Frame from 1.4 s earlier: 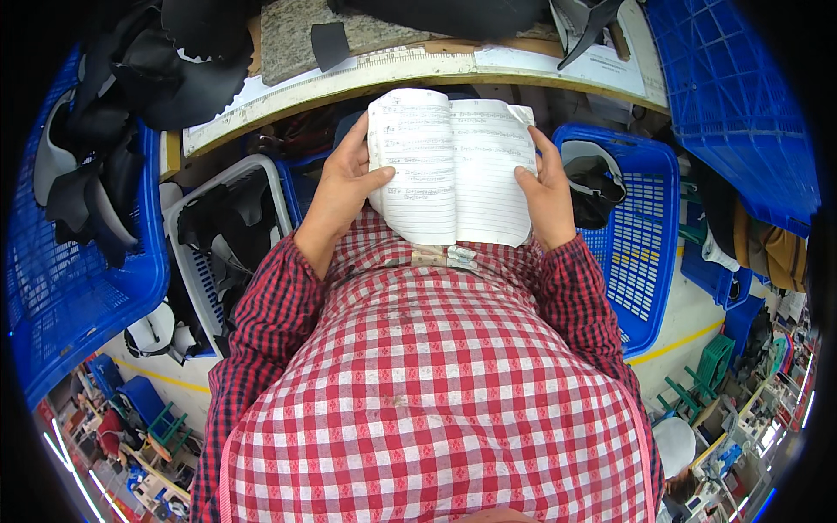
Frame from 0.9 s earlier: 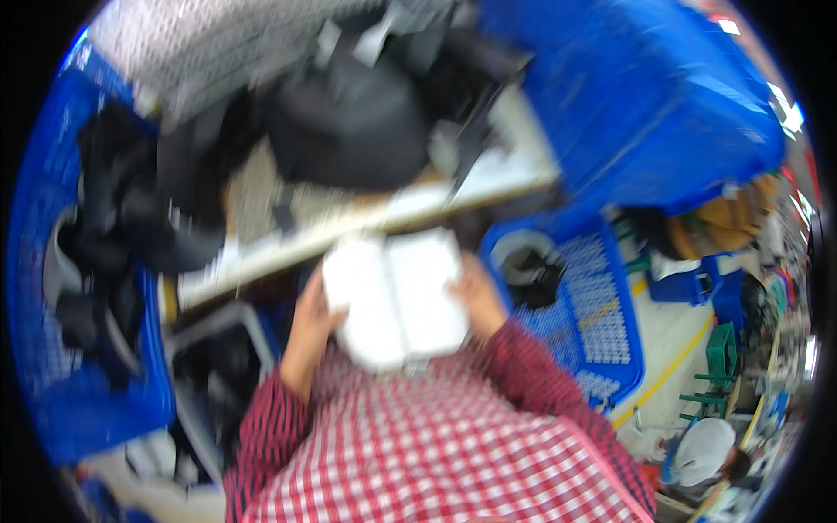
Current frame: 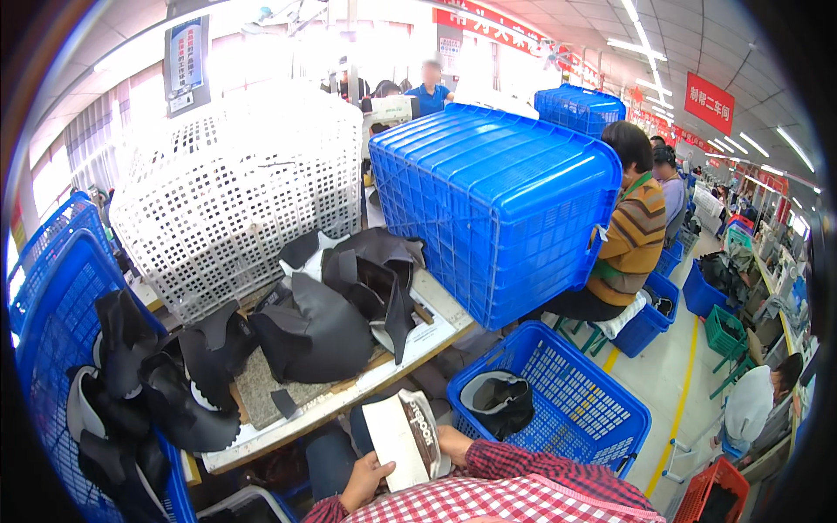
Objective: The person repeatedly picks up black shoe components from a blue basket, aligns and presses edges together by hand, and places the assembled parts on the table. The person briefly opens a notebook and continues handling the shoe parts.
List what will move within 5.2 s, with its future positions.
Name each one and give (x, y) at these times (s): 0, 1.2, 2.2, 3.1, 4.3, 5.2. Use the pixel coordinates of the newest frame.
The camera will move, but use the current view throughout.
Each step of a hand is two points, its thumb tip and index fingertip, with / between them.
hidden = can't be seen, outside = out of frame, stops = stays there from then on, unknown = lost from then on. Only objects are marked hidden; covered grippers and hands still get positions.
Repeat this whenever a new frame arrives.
notebook: (403, 439) (413, 433) (414, 426) (302, 521) hidden hidden
small dark reinforcement patch: (284, 403) (284, 403) (284, 403) (284, 403) (275, 403) (331, 419)
left hand: (395, 464)/(394, 455) (409, 473)/(413, 471) (403, 457)/(403, 454) outside (294, 467)/(286, 456) (320, 443)/(317, 439)
right hand: (417, 435)/(409, 438) (429, 438)/(421, 441) (426, 431)/(417, 426) (376, 505)/outside (285, 393)/(282, 390) (344, 412)/(340, 412)

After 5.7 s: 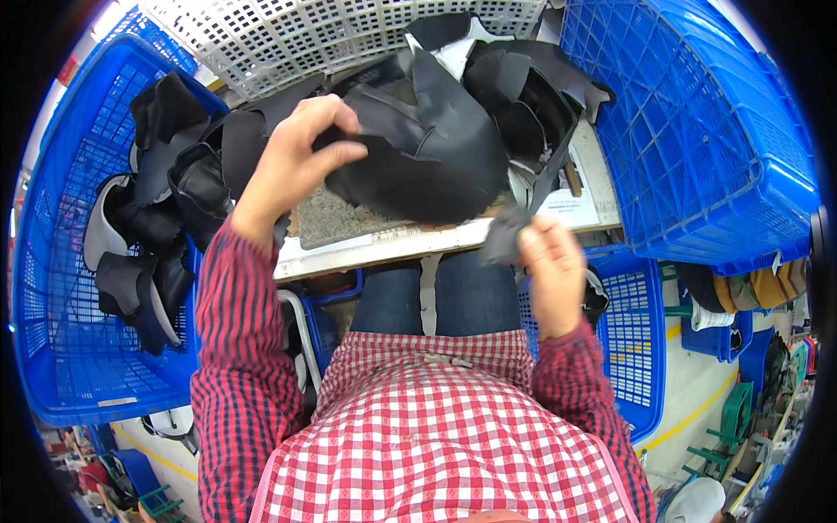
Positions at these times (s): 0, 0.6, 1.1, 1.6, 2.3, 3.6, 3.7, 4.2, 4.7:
small dark reinforcement patch: (504, 238) (395, 284) (369, 293) (367, 300) (373, 304) hidden hidden hidden hidden
black leather shoe upper: (418, 150) (417, 344) (411, 340) (410, 342) stops
left hand: (354, 153)/(343, 130) (376, 333)/(366, 307) (371, 335)/(348, 299) (370, 336)/(353, 305) (374, 334)/(363, 319) (382, 321)/(382, 292) (385, 319)/(385, 294) (383, 325)/(382, 315) (382, 333)/(375, 317)
right hand: (520, 232)/(517, 218) (410, 279)/(407, 270) (392, 295)/(388, 288) (390, 304)/(383, 303) (396, 310)/(391, 308) (394, 336)/(412, 321) (393, 337)/(413, 323) (393, 341)/(404, 327) (388, 344)/(395, 335)

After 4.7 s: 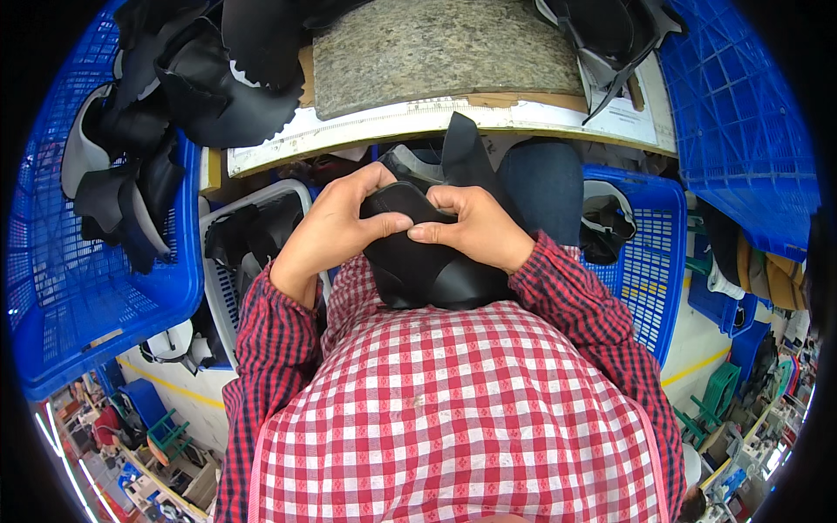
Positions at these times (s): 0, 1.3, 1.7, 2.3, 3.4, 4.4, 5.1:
black leather shoe upper: (432, 246) (343, 242) (493, 216) (457, 200) (436, 213) (453, 246) (448, 221)
left hand: (405, 222)/(398, 203) (333, 151)/(351, 139) (411, 270)/(420, 178) (454, 224)/(471, 189) (457, 234)/(463, 223) (444, 290)/(442, 289) (451, 185)/(455, 172)
right hand: (411, 237)/(418, 227) (444, 181)/(430, 129) (545, 192)/(542, 172) (513, 227)/(517, 198) (492, 236)/(490, 213) (494, 154)/(509, 154) (458, 229)/(467, 213)

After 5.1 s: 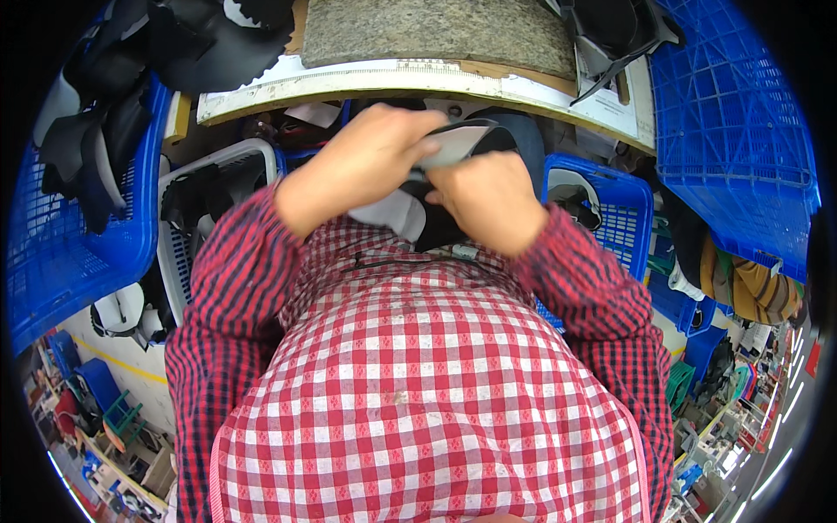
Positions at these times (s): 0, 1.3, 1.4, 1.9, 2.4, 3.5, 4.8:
left hand: (435, 149)/(439, 137) (411, 177)/(417, 174) (416, 175)/(416, 168) (393, 182)/(400, 173) stops
right hand: (434, 200)/(444, 184) (422, 207)/(422, 187) (420, 203)/(423, 191) (427, 198)/(432, 187) stops

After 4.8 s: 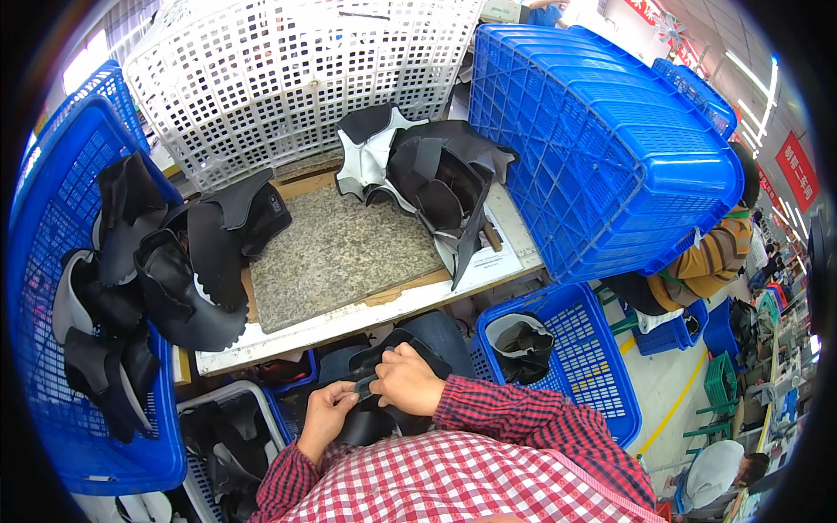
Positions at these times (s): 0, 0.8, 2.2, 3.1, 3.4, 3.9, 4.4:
left hand: (356, 397)/(360, 390) (363, 395)/(368, 389) (378, 402)/(381, 391) (385, 370)/(391, 365) (385, 372)/(390, 366) (390, 375)/(396, 372) (395, 397)/(386, 396)
right hand: (383, 401)/(382, 393) (387, 390)/(388, 374) (400, 382)/(407, 365) (408, 382)/(421, 355) (408, 384)/(419, 355) (409, 383)/(421, 374) (414, 381)/(422, 374)

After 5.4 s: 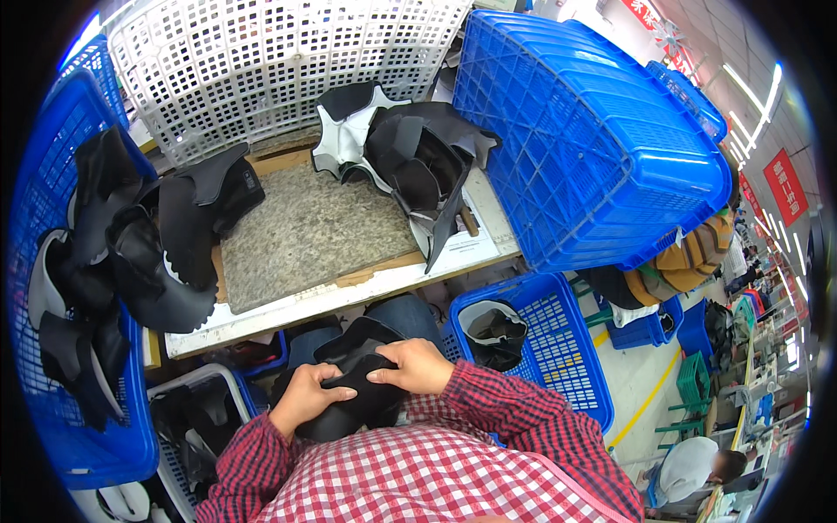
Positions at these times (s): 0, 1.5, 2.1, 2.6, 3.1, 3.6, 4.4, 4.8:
black leather shoe upper: (347, 382) (269, 259) (153, 233) (83, 174) (102, 226) (111, 266) stops
black shoe upper with pale lining: (425, 167) (425, 167) (425, 167) (446, 167) (478, 166) (470, 263) (329, 260) (335, 345)
left hand: (354, 394)/(347, 384) (270, 271)/(242, 244) (74, 311)/(63, 252) (96, 270)/(83, 241) (191, 267)/(188, 244) (120, 276)/(103, 248) (318, 342)/(285, 304) (307, 360)/(298, 321)
right hand: (373, 376)/(379, 362) (344, 289)/(346, 263) (471, 256)/(464, 240) (488, 173)/(475, 156) (525, 220)/(538, 202) (515, 281)/(524, 267) (413, 283)/(408, 260) (369, 386)/(358, 358)

